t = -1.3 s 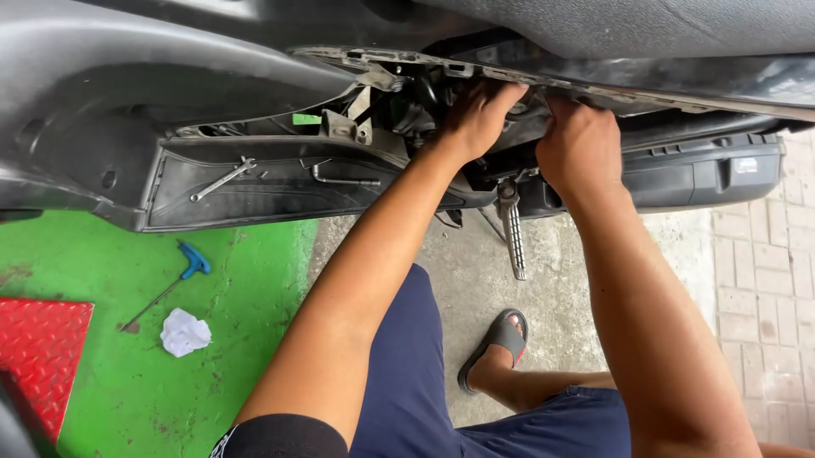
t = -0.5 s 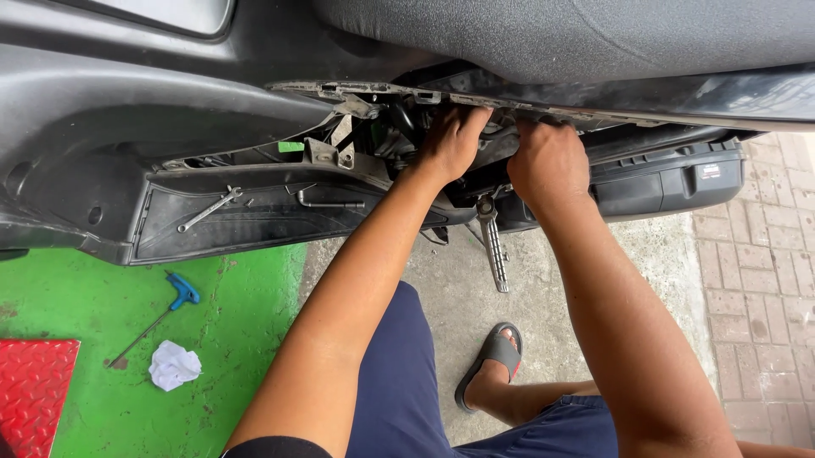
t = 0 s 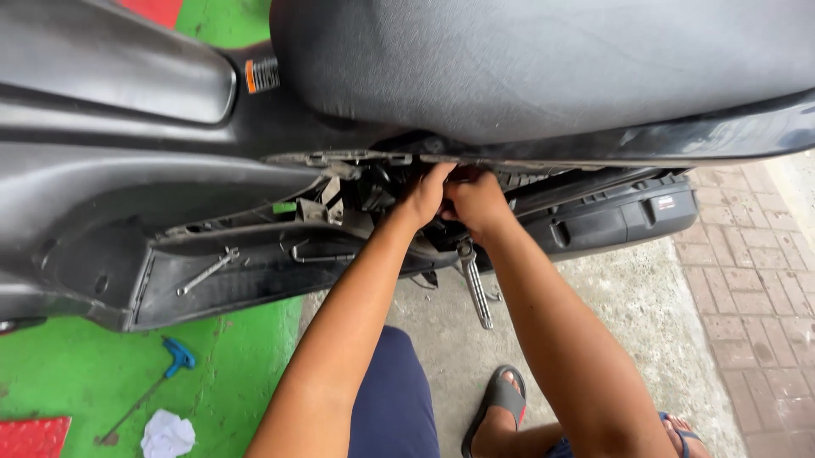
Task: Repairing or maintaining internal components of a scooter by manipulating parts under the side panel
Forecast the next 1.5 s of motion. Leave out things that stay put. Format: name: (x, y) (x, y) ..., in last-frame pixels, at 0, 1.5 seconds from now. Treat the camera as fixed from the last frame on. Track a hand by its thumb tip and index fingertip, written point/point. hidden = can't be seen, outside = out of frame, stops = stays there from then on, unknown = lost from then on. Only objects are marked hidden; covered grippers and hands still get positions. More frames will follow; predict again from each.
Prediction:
left hand: (467, 157)/(466, 150) (245, 357)/(233, 341)
right hand: (443, 183)/(439, 183) outside

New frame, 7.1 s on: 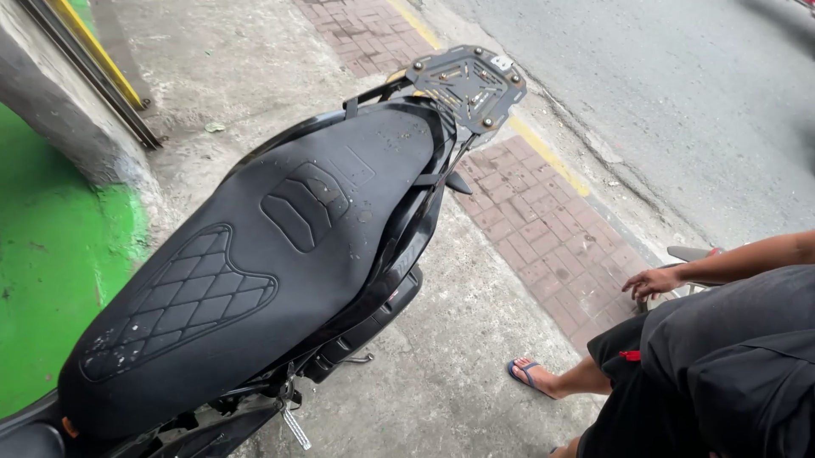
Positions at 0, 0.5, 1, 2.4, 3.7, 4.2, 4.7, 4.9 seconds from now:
small metal ratchet wrench: hidden (362, 399) (303, 366) hidden hidden hidden (278, 355) (276, 354)
left hand: (327, 443)/(333, 429) (310, 405)/(312, 388) (262, 355)/(258, 346) (255, 364)/(254, 346) unknown

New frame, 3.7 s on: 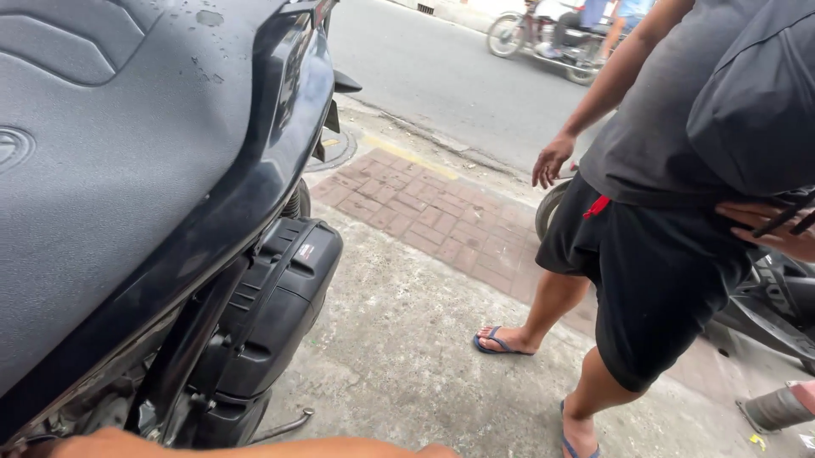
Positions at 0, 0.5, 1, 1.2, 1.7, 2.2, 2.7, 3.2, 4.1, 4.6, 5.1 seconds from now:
right hand: (94, 446)/(107, 432) (146, 418)/(155, 404) (151, 400)/(130, 396) (146, 399)/(124, 397) (135, 405)/(113, 399) outside/(64, 449) (117, 414)/(91, 411) (146, 418)/(93, 412) (150, 407)/(87, 407) (150, 412)/(101, 408) (152, 413)/(103, 408)

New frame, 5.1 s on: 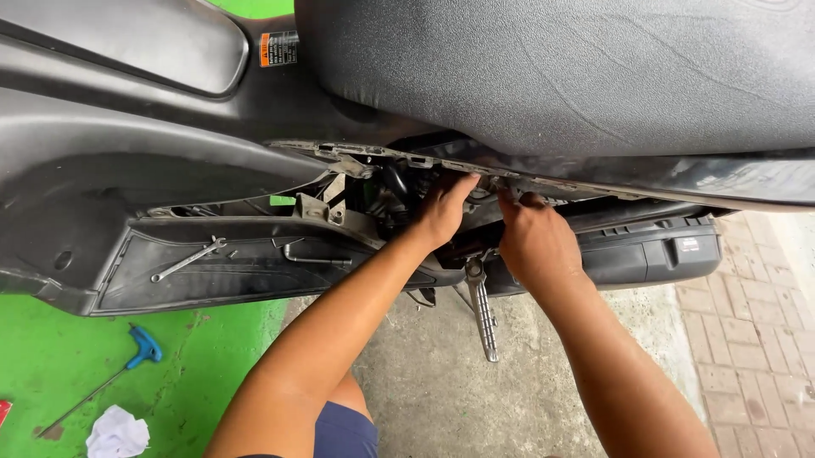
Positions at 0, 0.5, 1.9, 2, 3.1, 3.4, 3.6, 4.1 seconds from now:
left hand: (480, 174)/(486, 176) (483, 170)/(491, 158) (480, 169)/(493, 151) (483, 169)/(495, 149) (484, 166)/(501, 157) (494, 181)/(481, 191) (486, 187)/(461, 190) (505, 175)/(476, 187)
right hand: (518, 226)/(503, 194) (525, 217)/(506, 191) (518, 210)/(500, 187) (517, 210)/(500, 186) (480, 215)/(473, 208) (450, 181)/(447, 187) (432, 178)/(428, 182) (497, 199)/(493, 204)

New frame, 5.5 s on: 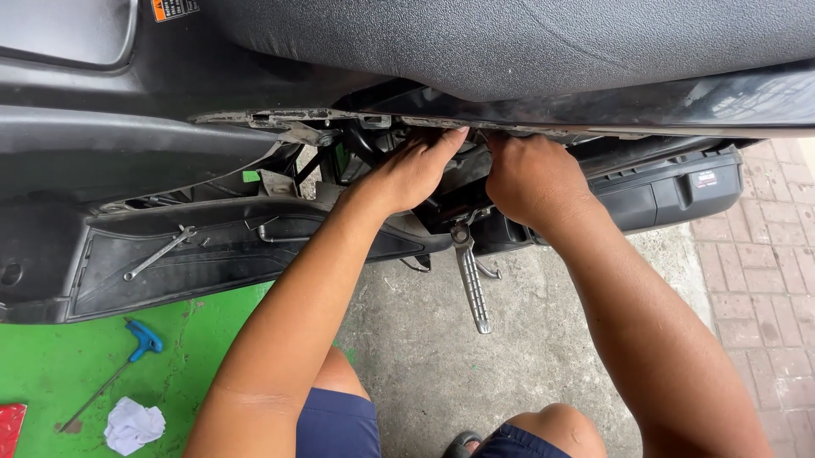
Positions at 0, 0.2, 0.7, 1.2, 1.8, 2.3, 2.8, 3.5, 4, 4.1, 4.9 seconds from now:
left hand: (467, 123)/(478, 117) (467, 123)/(477, 115) (467, 121)/(477, 116) (478, 100)/(484, 123) (474, 109)/(481, 83) (473, 109)/(484, 86) (470, 94)/(482, 96) (472, 104)/(487, 78) (482, 91)/(491, 68) (485, 91)/(492, 68) (481, 93)/(487, 76)
right hand: (502, 158)/(504, 166) (500, 157)/(504, 171) (502, 155)/(503, 177) (418, 162)/(417, 155) (503, 155)/(497, 164) (504, 157)/(493, 163) (432, 167)/(431, 161) (507, 161)/(498, 160) stops

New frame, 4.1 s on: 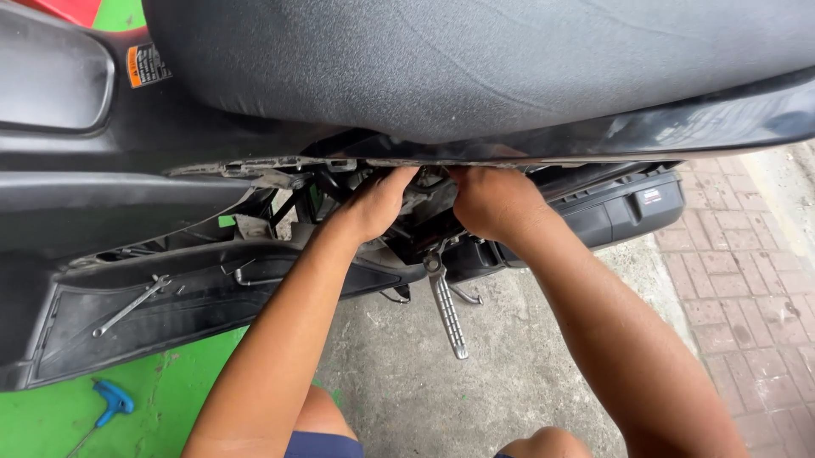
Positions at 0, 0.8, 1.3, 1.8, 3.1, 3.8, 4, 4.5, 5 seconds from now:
left hand: (437, 134)/(444, 113) (434, 136)/(441, 120) (438, 140)/(440, 132) (434, 136)/(434, 127) (430, 149)/(442, 143) (427, 147)/(436, 130) (425, 147)/(439, 130) (423, 155)/(442, 138) (426, 155)/(446, 136)
right hand: (471, 189)/(460, 188) (466, 188)/(460, 187) (390, 187)/(391, 183) (468, 189)/(460, 188) (401, 199)/(405, 202) (468, 188)/(457, 182) (467, 191)/(456, 184) (465, 194)/(459, 188) (462, 193)/(459, 191)

